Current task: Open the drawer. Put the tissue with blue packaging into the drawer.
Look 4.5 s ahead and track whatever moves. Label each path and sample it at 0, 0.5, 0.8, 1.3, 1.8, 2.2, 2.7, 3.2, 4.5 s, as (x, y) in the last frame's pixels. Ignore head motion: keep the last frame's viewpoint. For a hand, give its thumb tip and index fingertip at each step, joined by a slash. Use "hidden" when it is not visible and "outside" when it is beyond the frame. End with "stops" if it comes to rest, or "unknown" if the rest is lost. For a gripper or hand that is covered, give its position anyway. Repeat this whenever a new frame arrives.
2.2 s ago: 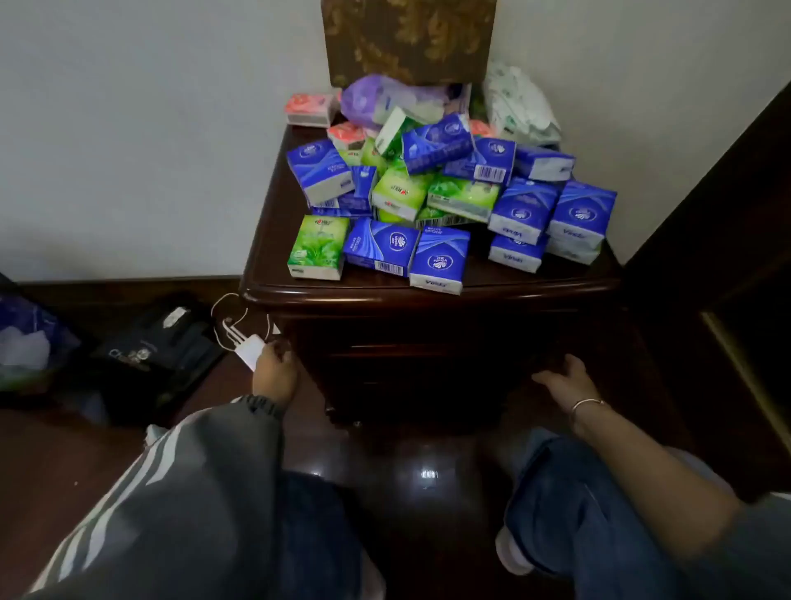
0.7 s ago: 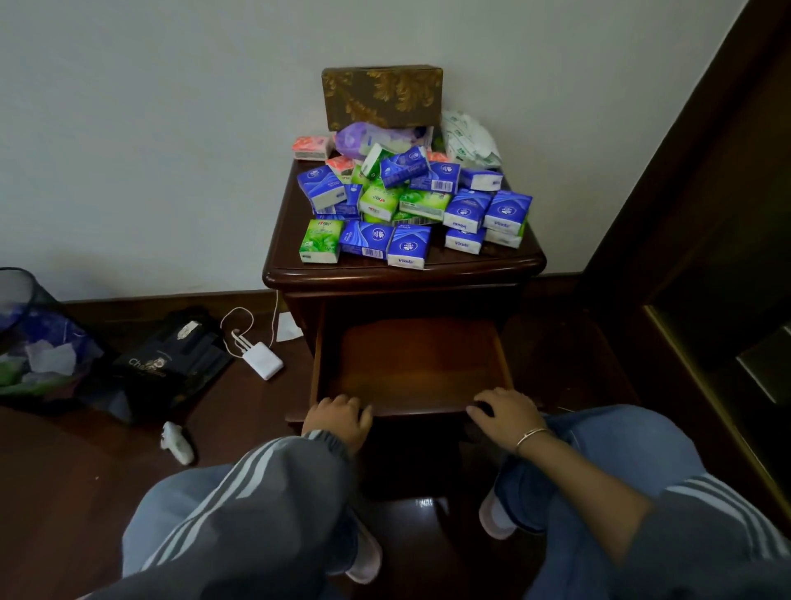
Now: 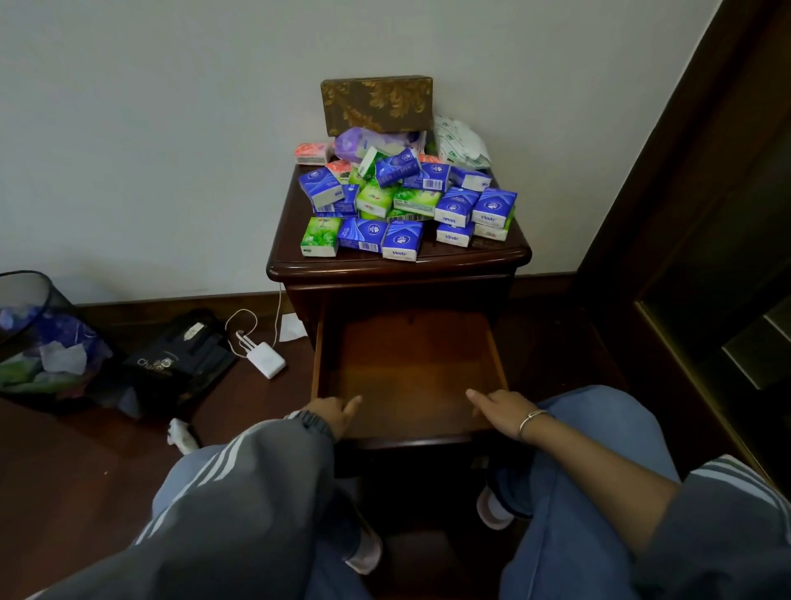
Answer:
blue tissue packs: (320, 187) (320, 187) (320, 187) (324, 184) (336, 183) (320, 165) (297, 210) (302, 215) (246, 252)
blue tissue packs: (493, 207) (493, 207) (493, 207) (493, 207) (493, 207) (493, 207) (492, 205) (472, 184) (427, 337)
left hand: (359, 395)/(341, 418) (305, 250)/(305, 260) (314, 197)/(287, 191) (343, 177)/(336, 196) (353, 191)/(336, 190) (338, 170)/(319, 167) (311, 207)/(312, 206) (317, 208)/(311, 212) (247, 246)/(253, 241)
right hand: (467, 388)/(472, 418) (528, 237)/(532, 241) (490, 207)/(519, 182) (471, 216)/(492, 194) (472, 217)/(491, 196) (482, 212)/(489, 194) (472, 216)/(512, 186) (457, 188)/(471, 178) (423, 333)/(409, 320)

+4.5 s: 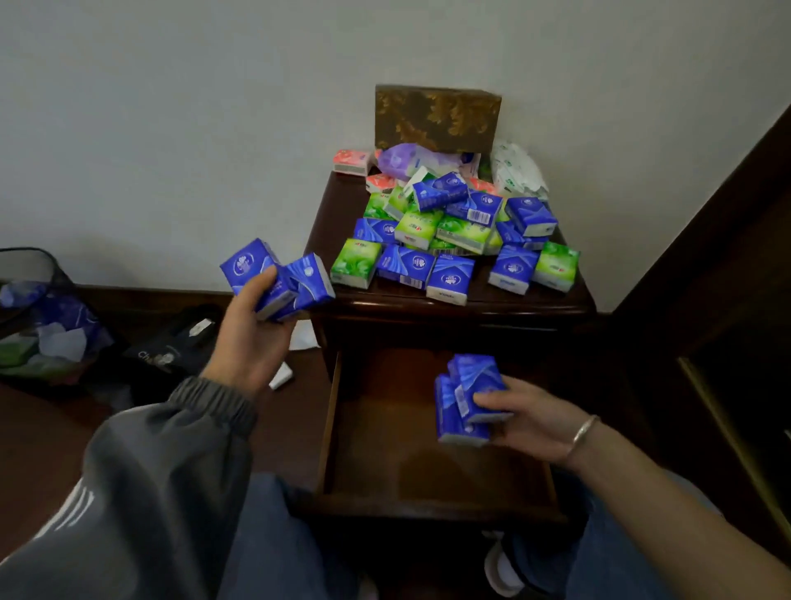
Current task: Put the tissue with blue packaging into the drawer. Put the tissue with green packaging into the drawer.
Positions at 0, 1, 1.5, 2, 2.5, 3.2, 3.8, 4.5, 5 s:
blue tissue packs: (274, 280) (275, 393) (284, 392) (337, 398) (392, 441) (390, 472) (381, 476) stops
blue tissue packs: (470, 398) (366, 475) (348, 473) stops
left hand: (277, 272)/(283, 266) (284, 380)/(280, 380) (293, 380)/(290, 379) (347, 396)/(354, 388) (405, 459)/(417, 436) (338, 420)/(328, 418) (331, 417)/(329, 418) (317, 393)/(316, 385) (376, 266)/(354, 234)
right hand: (472, 402)/(452, 378) (364, 479)/(377, 466) (352, 487)/(347, 488) (373, 406)/(367, 399) (407, 392)/(394, 401) (387, 463)/(393, 453) (378, 456)/(388, 461) (423, 417)/(419, 413) (541, 276)/(558, 246)

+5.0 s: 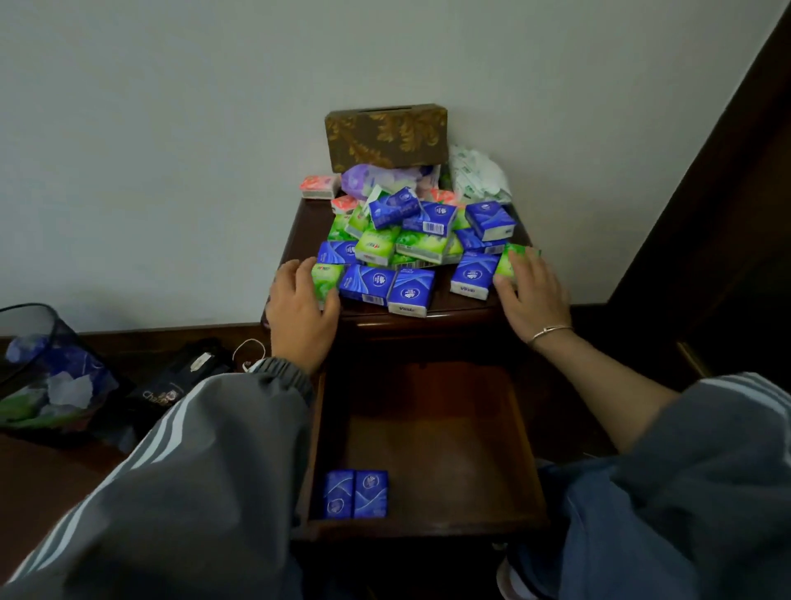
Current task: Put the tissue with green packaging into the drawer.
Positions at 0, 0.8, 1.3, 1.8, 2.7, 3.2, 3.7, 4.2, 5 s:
green tissue pack: (325, 281) (336, 244) (386, 249) (326, 238) (352, 380) (367, 429) (317, 434) (305, 433) (298, 434)
green tissue pack: (513, 261) (513, 261) (513, 261) (516, 266) (398, 366) (418, 416) (417, 481) (410, 434) (345, 444)
left hand: (332, 288)/(309, 260) (347, 249)/(349, 249) (401, 249)/(382, 247) (339, 239)/(340, 241) (362, 390)/(375, 358) (372, 437)/(385, 421) (323, 433)/(317, 433) (313, 427)/(312, 429) (302, 425)/(308, 425)
right hand: (499, 279)/(515, 248) (501, 289)/(514, 258) (502, 290)/(514, 259) (500, 289)/(512, 261) (411, 363)/(392, 345) (416, 424)/(409, 400) (416, 490)/(418, 471) (409, 439)/(421, 416) (345, 456)/(354, 458)

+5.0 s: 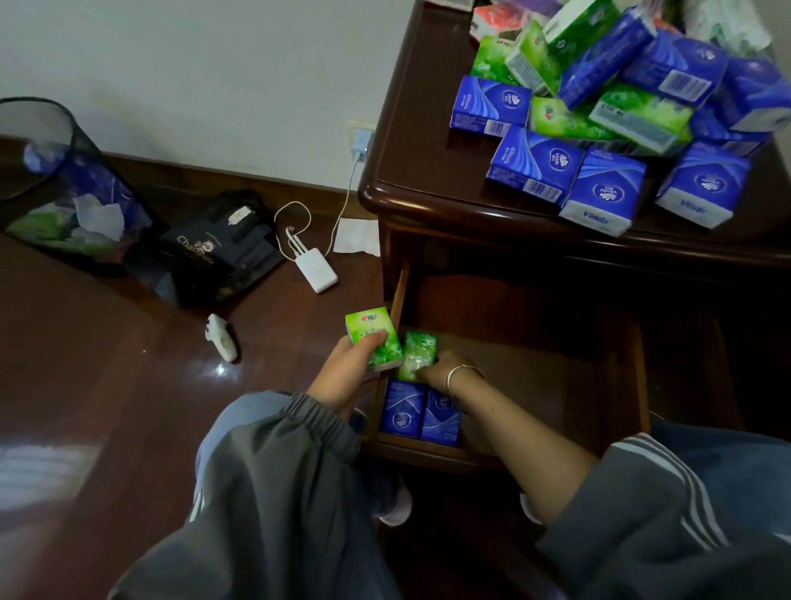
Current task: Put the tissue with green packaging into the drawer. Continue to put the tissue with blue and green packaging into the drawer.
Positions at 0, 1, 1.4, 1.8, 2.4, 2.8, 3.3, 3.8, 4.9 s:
green tissue pack: (373, 339) (426, 354) (446, 359) (443, 366) stops
blue tissue packs: (535, 163) (535, 163) (535, 163) (535, 163) (535, 163) (535, 163) (545, 128) (615, 176) (481, 176)
blue tissue packs: (754, 94) (754, 94) (754, 94) (754, 94) (754, 94) (754, 94) (754, 94) (754, 94) (750, 134)
left hand: (385, 333)/(389, 333) (424, 360)/(408, 343) (402, 345)/(389, 335) (402, 344)/(388, 334) (411, 249)/(424, 235) (536, 184)/(561, 110) (549, 165)/(537, 87) (629, 218)/(576, 143) (485, 215)/(448, 146)
right hand: (415, 369)/(422, 371) (435, 344)/(435, 335) (451, 358)/(467, 337) (449, 366)/(451, 351) (762, 256)/outside (723, 226)/(745, 193) (717, 226)/(741, 190) (714, 226)/(738, 191) (735, 131)/outside

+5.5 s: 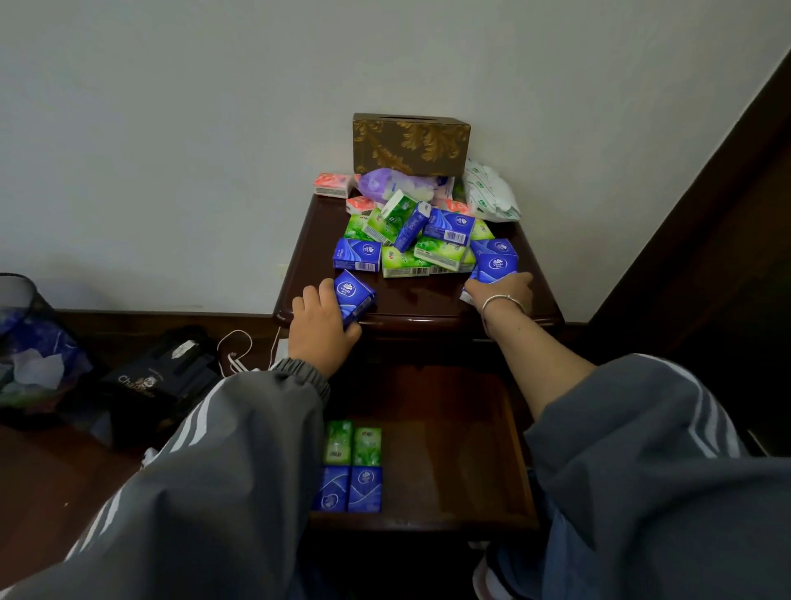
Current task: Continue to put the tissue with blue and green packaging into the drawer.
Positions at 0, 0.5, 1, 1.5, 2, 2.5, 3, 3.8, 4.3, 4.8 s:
blue tissue packs: (352, 297) (285, 380) (304, 409) (308, 410) (378, 419) (444, 443) (428, 490) stops
blue tissue packs: (493, 262) (495, 337) (409, 480) (398, 490) stops
blue tissue packs: (413, 226) (413, 226) (413, 226) (413, 226) (413, 226) (413, 226) (413, 226) (413, 226) (413, 226) (418, 195)
left hand: (355, 320)/(326, 278) (305, 393)/(268, 369) (322, 421)/(291, 404) (326, 421)/(294, 404) (388, 437)/(365, 405) (390, 446)/(353, 405) (334, 454)/(315, 452) (300, 370)/(289, 357) (377, 261)/(366, 234) (412, 206)/(403, 197)
right hand: (463, 281)/(510, 281) (476, 357)/(492, 340) (398, 506)/(408, 496) (400, 488)/(407, 488) (399, 391)/(388, 411) (447, 438)/(448, 423) (434, 486)/(431, 472) (497, 362)/(489, 355) (508, 296)/(519, 278) (511, 301)/(518, 281)

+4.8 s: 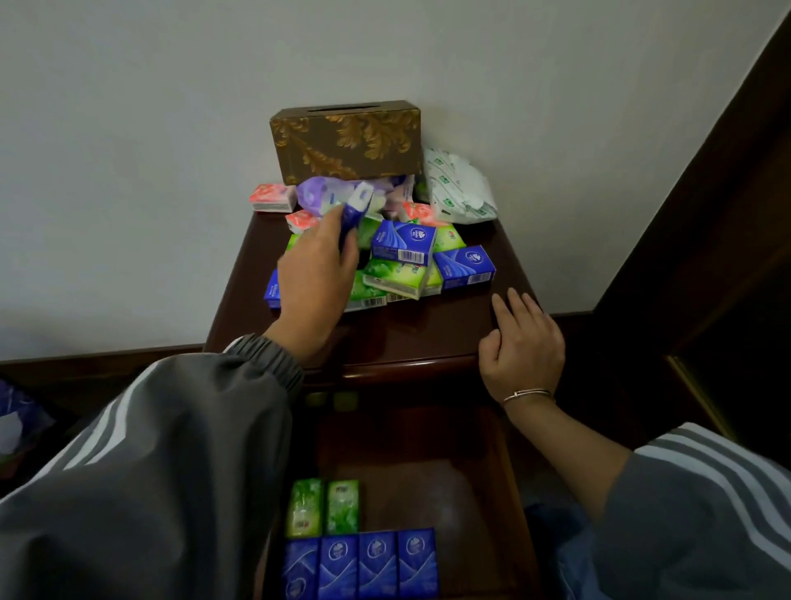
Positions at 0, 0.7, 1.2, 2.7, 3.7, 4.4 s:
blue tissue packs: (355, 210) (419, 236) (278, 247) (259, 326) (226, 475) (242, 475)
green tissue packs: (395, 277) (395, 277) (395, 277) (351, 283) (353, 480) (365, 489)
left hand: (346, 227)/(336, 214) (422, 267)/(419, 206) (309, 265)/(262, 238) (270, 338)/(226, 320) (246, 467)/(221, 479) (260, 465)/(239, 478)
right hand: (491, 329)/(499, 299) (492, 331)/(498, 302) (492, 330)/(498, 303) (356, 311)/(344, 265) (330, 495)/(367, 469) (330, 495)/(362, 487)

